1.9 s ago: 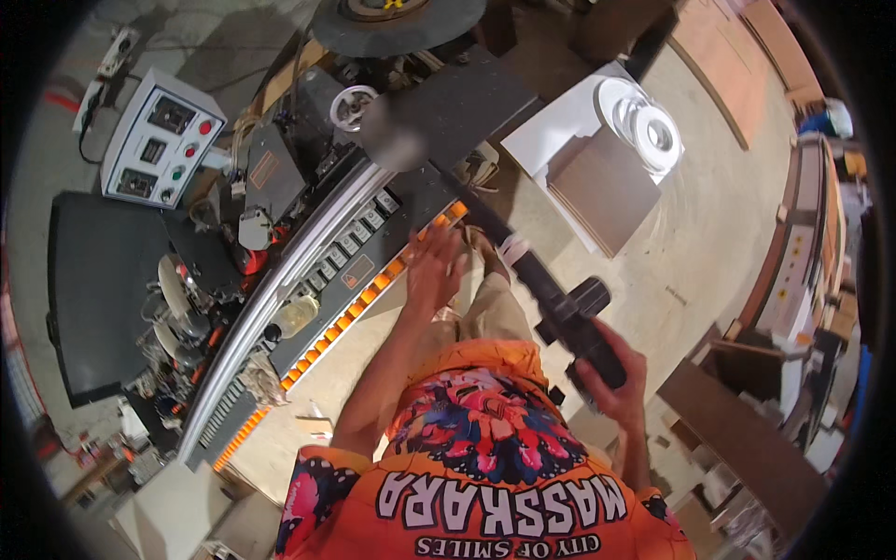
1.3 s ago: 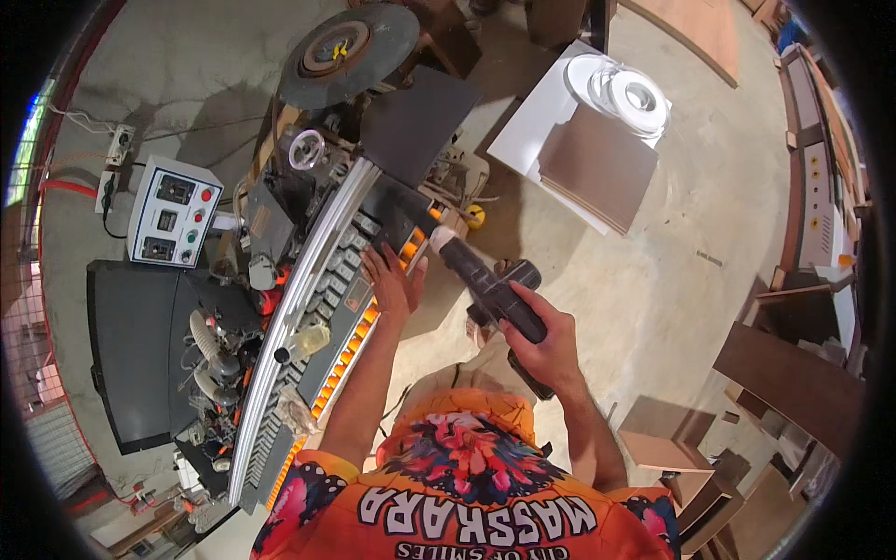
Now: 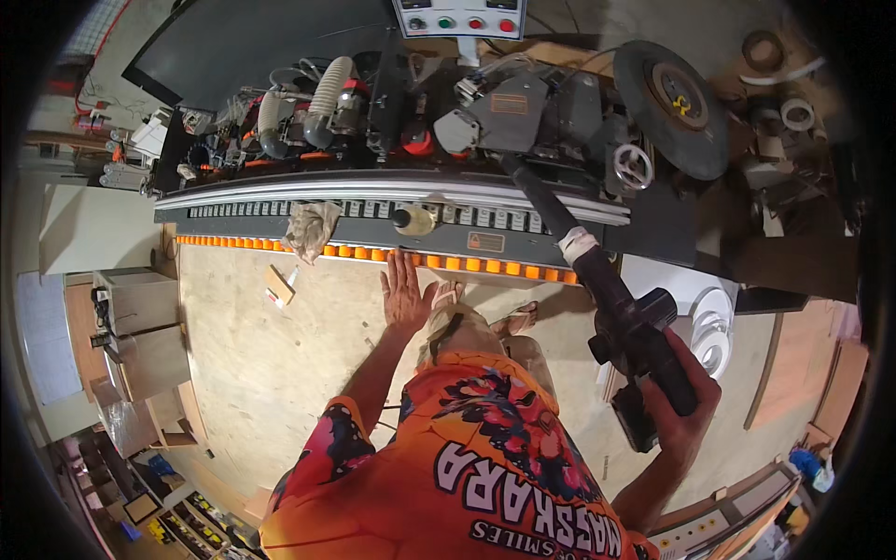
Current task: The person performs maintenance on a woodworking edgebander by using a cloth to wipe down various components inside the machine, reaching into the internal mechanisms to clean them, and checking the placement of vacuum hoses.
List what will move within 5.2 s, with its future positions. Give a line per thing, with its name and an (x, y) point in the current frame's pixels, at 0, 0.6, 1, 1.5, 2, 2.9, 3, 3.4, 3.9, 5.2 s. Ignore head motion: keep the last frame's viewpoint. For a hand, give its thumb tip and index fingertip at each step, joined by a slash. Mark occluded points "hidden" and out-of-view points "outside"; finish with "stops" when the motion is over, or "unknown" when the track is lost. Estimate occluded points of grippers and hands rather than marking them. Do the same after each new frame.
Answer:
black cordless blower: (627, 329) (379, 180) (405, 146) (662, 252) (627, 237) (581, 232) stops
stained white cloth: (311, 228) (311, 228) (307, 230) (309, 235) (343, 164) (357, 172) (355, 166) (323, 188) (302, 187) (468, 157)
left hand: (435, 284)/(408, 254) (356, 223)/(352, 217) (347, 210)/(346, 205) (318, 242)/(305, 229) (337, 171)/(338, 156) (365, 158)/(363, 146) (357, 153)/(357, 143) (334, 158)/(344, 165) (281, 169)/(301, 161) (363, 96)/(374, 94)
right hand: (651, 390)/(667, 337) (509, 233)/(509, 180) (530, 206)/(525, 153) (668, 331)/(710, 323) (623, 241)/(655, 252) (574, 245)/(621, 276) (574, 263)/(614, 292) (311, 214)/(352, 197) (280, 183)/(307, 182) (450, 158)/(456, 163)

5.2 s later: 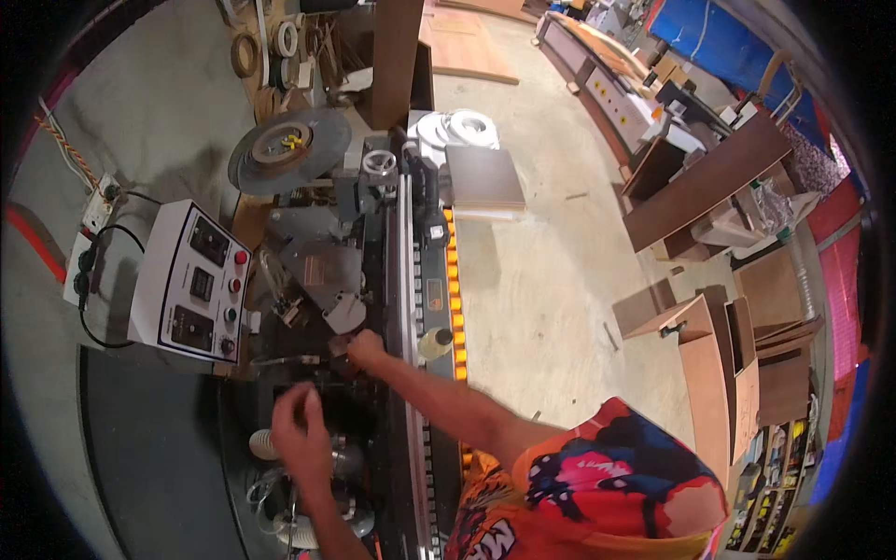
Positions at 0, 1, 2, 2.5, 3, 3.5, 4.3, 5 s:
stained white cloth: (340, 344) (360, 344) (361, 346) (361, 383) (376, 317) (365, 357) (357, 365) hidden
left hand: (316, 399)/(312, 391) (333, 372)/(320, 362) (331, 372)/(324, 363) (329, 370)/(319, 361) (344, 372)/(328, 358) (343, 365)/(330, 349) (343, 370)/(331, 349) (399, 427)/(396, 427)
right hand: (346, 357)/(349, 353) (351, 374)/(353, 370) (361, 378)/(353, 373) (359, 380)/(354, 376) (371, 334)/(384, 335) (358, 365)/(358, 358) (351, 371)/(357, 367) (386, 342)/(380, 346)

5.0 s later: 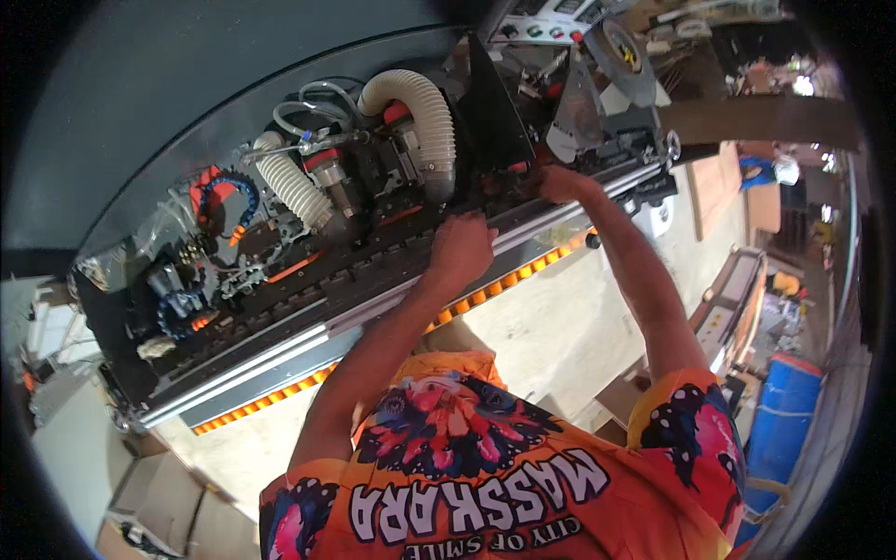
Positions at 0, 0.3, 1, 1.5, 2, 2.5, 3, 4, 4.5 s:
stained white cloth: hidden hidden hidden hidden hidden (485, 192) (506, 188) (500, 191) (445, 192)
left hand: (494, 232)/(483, 229) (507, 215)/(487, 217) (465, 195)/(451, 193) (460, 185)/(454, 182) (460, 185)/(450, 179) (450, 192)/(433, 186) (450, 192)/(437, 191) (449, 195)/(442, 179) (428, 177)/(418, 164)
right hand: (537, 194)/(527, 190) (550, 189)/(539, 188) (519, 181)/(503, 181) (509, 190)/(509, 183) (505, 193)/(498, 187) (502, 203)/(493, 207) (515, 196)/(506, 198) (539, 193)/(523, 188) (607, 222)/(602, 212)

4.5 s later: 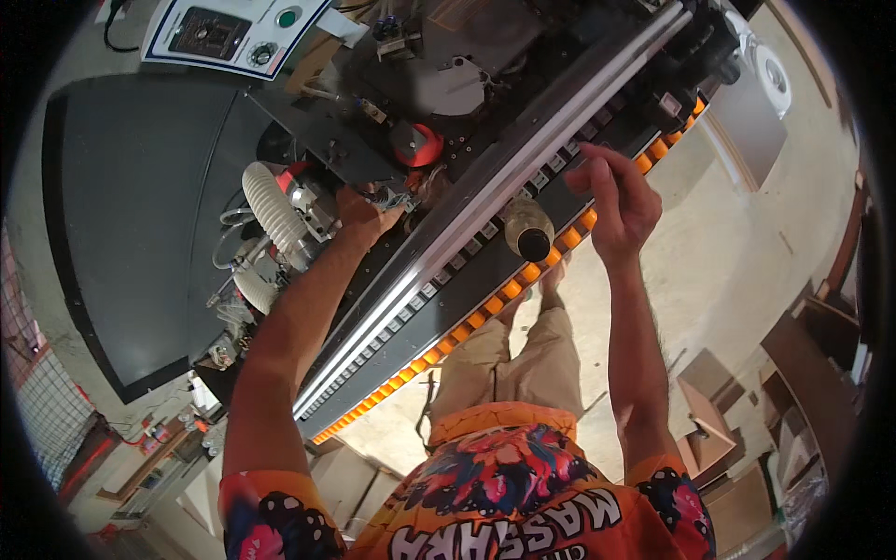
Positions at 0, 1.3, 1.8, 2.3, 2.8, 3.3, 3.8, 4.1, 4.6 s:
stained white cloth: (428, 190) (438, 180) (439, 179) (436, 185) (442, 180) (439, 180) (441, 173) (444, 173) (413, 190)
left hand: (395, 191)/(382, 181) (405, 183)/(379, 163) (401, 175)/(383, 162) (394, 183)/(373, 163) (414, 175)/(380, 151) (394, 176)/(384, 151) (414, 176)/(380, 137) (421, 173)/(381, 138) (400, 187)/(391, 158)
right hand: (593, 162)/(580, 147) (575, 171)/(571, 171) (573, 173)/(570, 173) (570, 174)/(571, 172) (574, 171)/(575, 170) (568, 173)/(569, 171) (572, 170)/(573, 171) (571, 169)/(575, 168) (575, 165)/(581, 163)

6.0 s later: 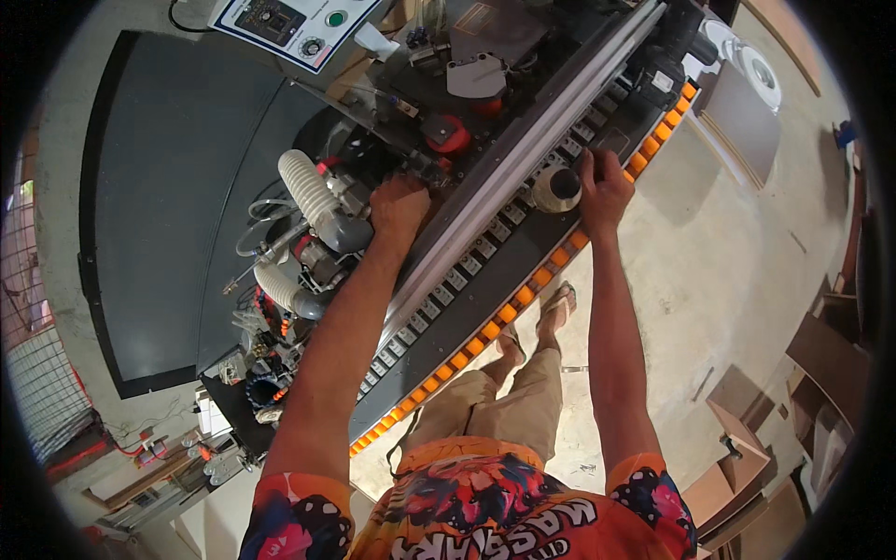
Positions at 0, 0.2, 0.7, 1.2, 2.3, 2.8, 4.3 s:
stained white cloth: (434, 200) (446, 183) (426, 212) (440, 208) (386, 378) (376, 358) (417, 357)
clear plastic bottle with black cap: (556, 189) (556, 189) (556, 189) (556, 189) (571, 209) (423, 448) (428, 378)
left hand: (426, 186)/(412, 188) (427, 188)/(408, 175) (424, 204)/(402, 181) (429, 190)/(410, 173) (363, 357)/(370, 329) (372, 379)/(353, 316) (407, 360)/(407, 307)
right hand: (588, 153)/(593, 157) (588, 155)/(593, 159) (586, 157)/(590, 160) (589, 158)/(594, 158) (543, 234)/(573, 187) (446, 464)/(431, 406) (452, 407)/(457, 348)

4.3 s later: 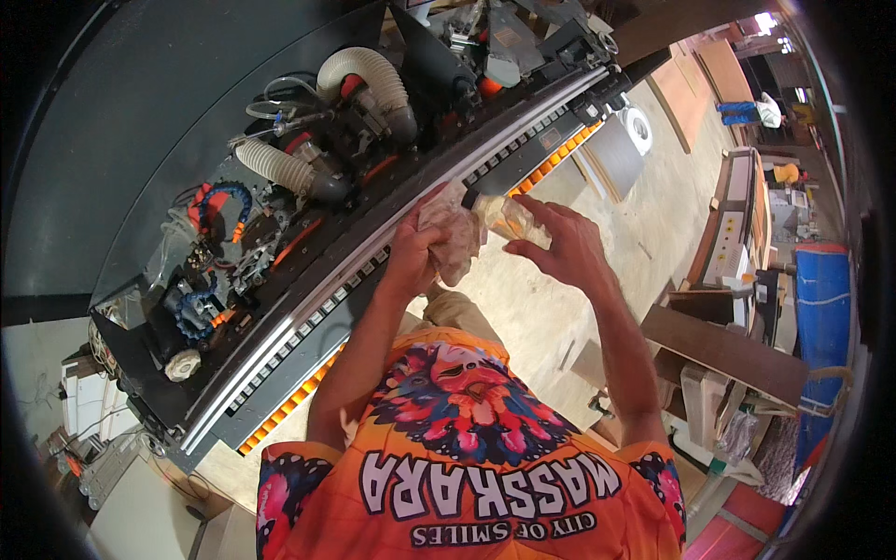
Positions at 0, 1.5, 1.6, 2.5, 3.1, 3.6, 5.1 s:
stained white cloth: (449, 231) (385, 186) (382, 176) hidden hidden hidden hidden
clear plastic bottle with black cap: (505, 217) (515, 143) (511, 143) (545, 142) (580, 139) (554, 128) (560, 130)
left hand: (445, 231)/(445, 190) (374, 176)/(368, 159) (370, 164)/(365, 150) (429, 121)/(419, 110) (424, 140)/(417, 143) (406, 150)/(396, 146) (425, 144)/(416, 145)
right hand: (515, 245)/(522, 199) (510, 162)/(525, 127) (509, 164)/(523, 128) (536, 157)/(559, 132) (573, 138)/(586, 137) (540, 131)/(560, 133) (536, 126)/(563, 132)

